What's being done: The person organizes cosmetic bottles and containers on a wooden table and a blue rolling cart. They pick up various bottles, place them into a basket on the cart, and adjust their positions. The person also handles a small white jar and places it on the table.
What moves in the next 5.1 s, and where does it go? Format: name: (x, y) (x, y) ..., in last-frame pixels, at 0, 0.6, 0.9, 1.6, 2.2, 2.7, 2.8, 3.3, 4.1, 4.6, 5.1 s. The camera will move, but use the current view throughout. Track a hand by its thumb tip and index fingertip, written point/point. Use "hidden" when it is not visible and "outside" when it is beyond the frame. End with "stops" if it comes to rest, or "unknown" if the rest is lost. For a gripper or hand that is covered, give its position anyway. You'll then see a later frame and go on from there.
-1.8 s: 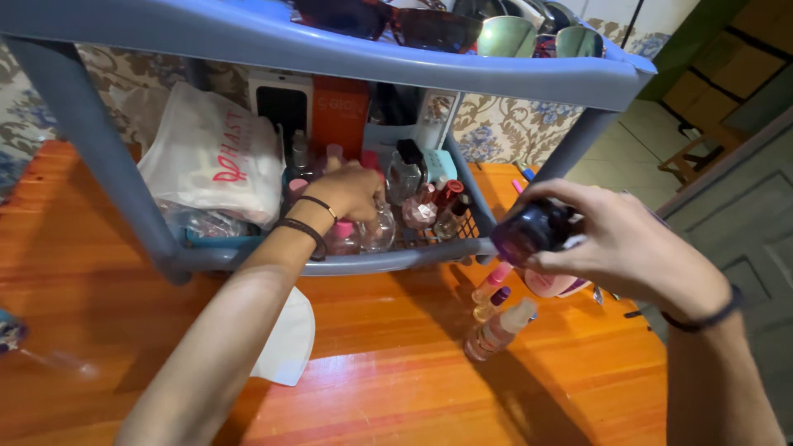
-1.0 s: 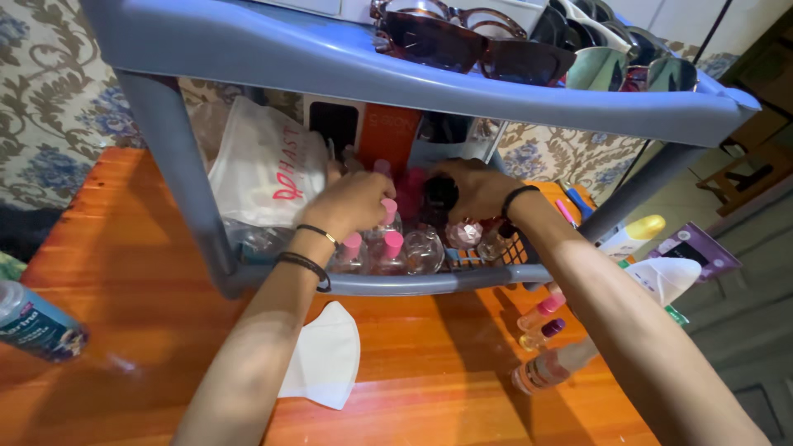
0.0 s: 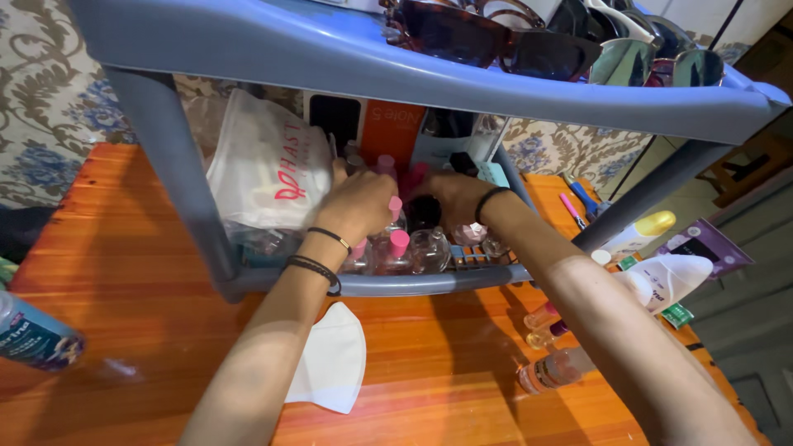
small amber vial with blue cap: hidden hidden (591, 358) (591, 358) (591, 358) (582, 320) (579, 311) (566, 255) (487, 159) hidden hidden
left hand: (387, 209)/(384, 213) (405, 202)/(424, 176) (463, 229)/(492, 204) (521, 339)/(556, 334) (473, 291)/(497, 284) (478, 293)/(502, 281) (471, 281)/(495, 273) (399, 215)/(420, 207) (398, 216)/(411, 205) (397, 215)/(412, 204) (440, 189)/(433, 171)
right hand: (457, 235)/(405, 202) (503, 223)/(483, 178) (676, 286)/(661, 246) (652, 380)/(641, 350) (596, 333)/(579, 295) (588, 361)/(582, 334) (595, 355)/(592, 333) (570, 250)/(575, 237) (493, 148)/(498, 144) (479, 147)/(483, 130) (474, 150)/(476, 142)

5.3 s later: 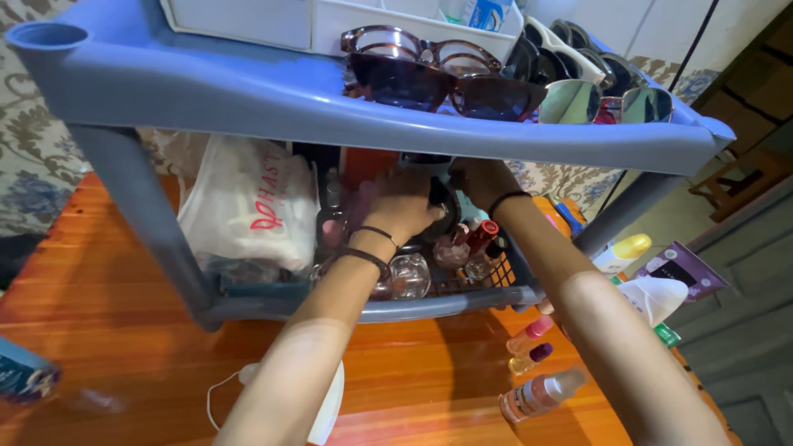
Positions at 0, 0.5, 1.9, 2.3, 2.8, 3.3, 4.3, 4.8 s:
small yellow vial with purple cap: (530, 359) (530, 359) (530, 359) (530, 359) (565, 355) (618, 323) (492, 229) (460, 208)
peach spray bottle with white nozzle: (539, 396) (539, 396) (539, 396) (539, 396) (539, 396) (543, 390) (421, 329) (426, 332)
left hand: (441, 211)/(425, 178) (440, 201)/(434, 183) (505, 282)/(524, 273) (513, 347)/(536, 332) (461, 349)/(490, 333) outside/(540, 367) (435, 345)/(425, 328) (434, 354)/(427, 326)
right hand: (453, 180)/(454, 173) (456, 193)/(450, 188) (588, 296)/(582, 280) (572, 370)/(563, 344) (594, 369)/(590, 347) (659, 333)/(663, 313) (512, 221)/(515, 211) (477, 190)/(478, 192)

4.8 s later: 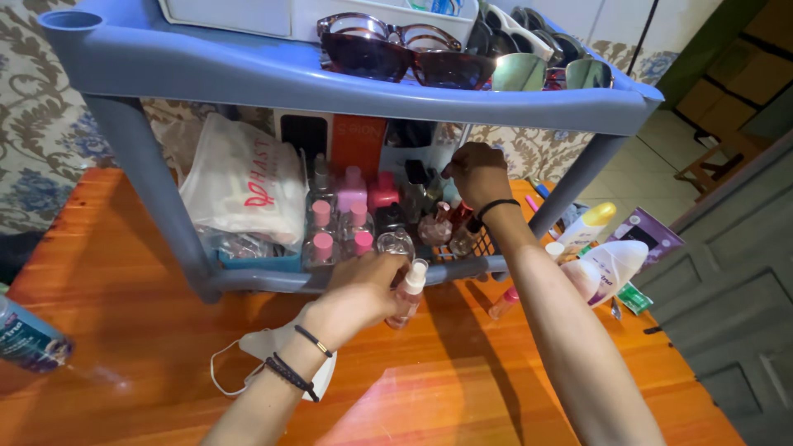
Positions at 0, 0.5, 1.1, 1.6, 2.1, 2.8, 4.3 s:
small yellow vial with purple cap: (437, 183) hidden hidden hidden hidden (429, 197) (429, 197)
peach spray bottle with white nozzle: (408, 295) (408, 295) (407, 295) (406, 294) (403, 289) (409, 296) (488, 220)
left hand: (412, 307)/(406, 284) (408, 312)/(404, 284) (409, 315)/(404, 276) (407, 315)/(403, 279) (407, 309)/(402, 290) (404, 312)/(400, 289) (419, 256)/(427, 241)
right hand: (452, 166)/(454, 168) (432, 186)/(437, 179) (417, 194)/(429, 181) (400, 189)/(420, 158) (404, 186)/(427, 157) (447, 324)/(459, 295) (480, 229)/(505, 198)

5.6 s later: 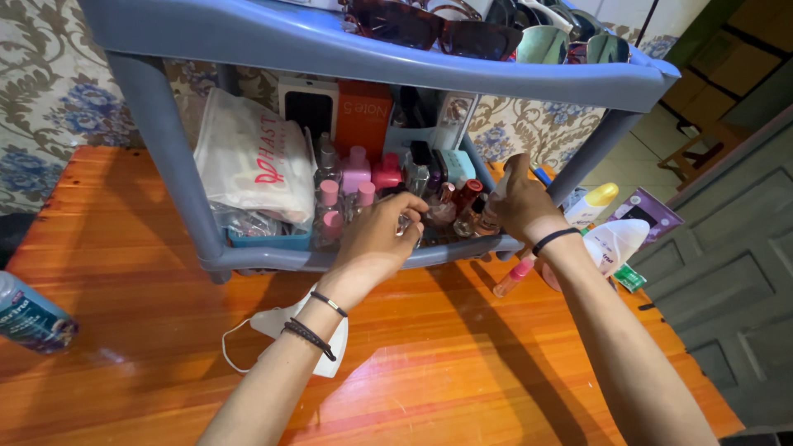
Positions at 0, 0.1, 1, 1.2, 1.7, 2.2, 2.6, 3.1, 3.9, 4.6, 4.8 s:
small vial with pink cap: (514, 276) (514, 276) (514, 276) (514, 276) (514, 276) (516, 276) (518, 255) (434, 192) (420, 186) (427, 194) (427, 194)
left hand: (421, 226)/(422, 210) (419, 226)/(422, 211) (418, 225)/(418, 210) (414, 223)/(417, 209) (418, 226)/(428, 220) (435, 262)/(441, 251) (407, 233)/(419, 222) (396, 221)/(398, 208) (404, 229)/(406, 219) (458, 267)/(456, 267) (484, 282)/(462, 292)
right hand: (494, 198)/(515, 172) (494, 202)/(512, 178) (490, 219)/(506, 200) (510, 199)/(506, 182) (529, 261)/(530, 248) (519, 282)/(524, 262) (527, 259)/(530, 248) (436, 185)/(438, 180) (421, 178)/(426, 160) (482, 262)/(494, 275) (512, 268)/(510, 274)

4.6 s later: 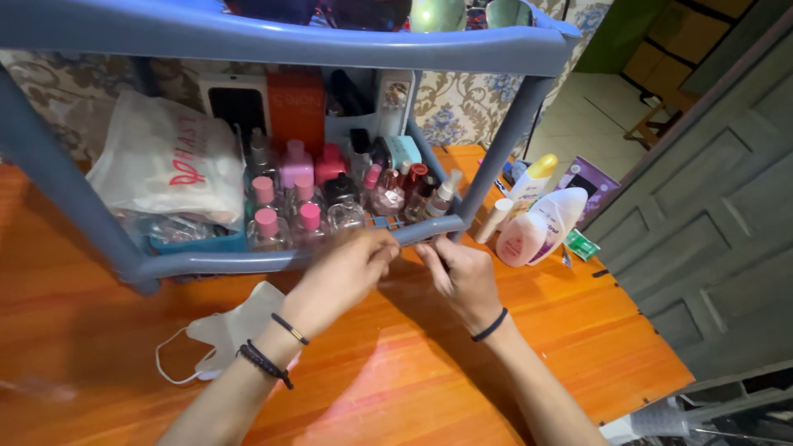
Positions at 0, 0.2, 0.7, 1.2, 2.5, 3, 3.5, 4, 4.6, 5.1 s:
small white stick container: (493, 219) (493, 219) (493, 219) (498, 218) (454, 245) (392, 255) (421, 268) (442, 281) (436, 267) (422, 269)
left hand: (391, 253)/(392, 253) (420, 266)/(402, 279) (442, 288)/(453, 268) (499, 262)/(476, 220) (449, 256)/(447, 228) (389, 257)/(387, 246) (413, 279)/(414, 269) (436, 276)/(420, 286) (426, 279)/(423, 264) (415, 287)/(409, 265)
right hand: (419, 246)/(434, 258) (450, 249)/(451, 256) (576, 219)/(579, 228) (575, 220)/(575, 227) (462, 246)/(472, 206) (407, 259)/(416, 203) (435, 268)/(442, 224) (445, 287)/(445, 247) (437, 281)/(443, 245) (429, 286)/(438, 247)

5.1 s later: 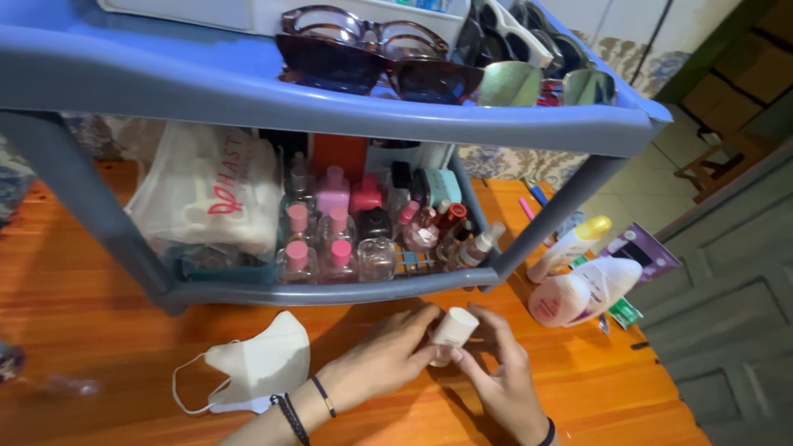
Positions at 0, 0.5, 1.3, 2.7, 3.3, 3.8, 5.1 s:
peach spray bottle with white nozzle: (477, 248) (477, 248) (492, 240) hidden hidden hidden hidden
small white stick container: (451, 334) (463, 339) (503, 326) (483, 328) stops
left hand: (441, 351)/(437, 323) (453, 354)/(448, 322) (496, 249)/(503, 224) (473, 225)/(480, 220) (462, 229)/(459, 234) (444, 241)/(436, 244) (464, 214)/(467, 213)
right hand: (456, 350)/(471, 310) (473, 358)/(485, 322) (498, 332)/(514, 317) (480, 334)/(498, 311) (486, 336)/(515, 306) (503, 331)/(526, 307) (512, 330)/(530, 307)

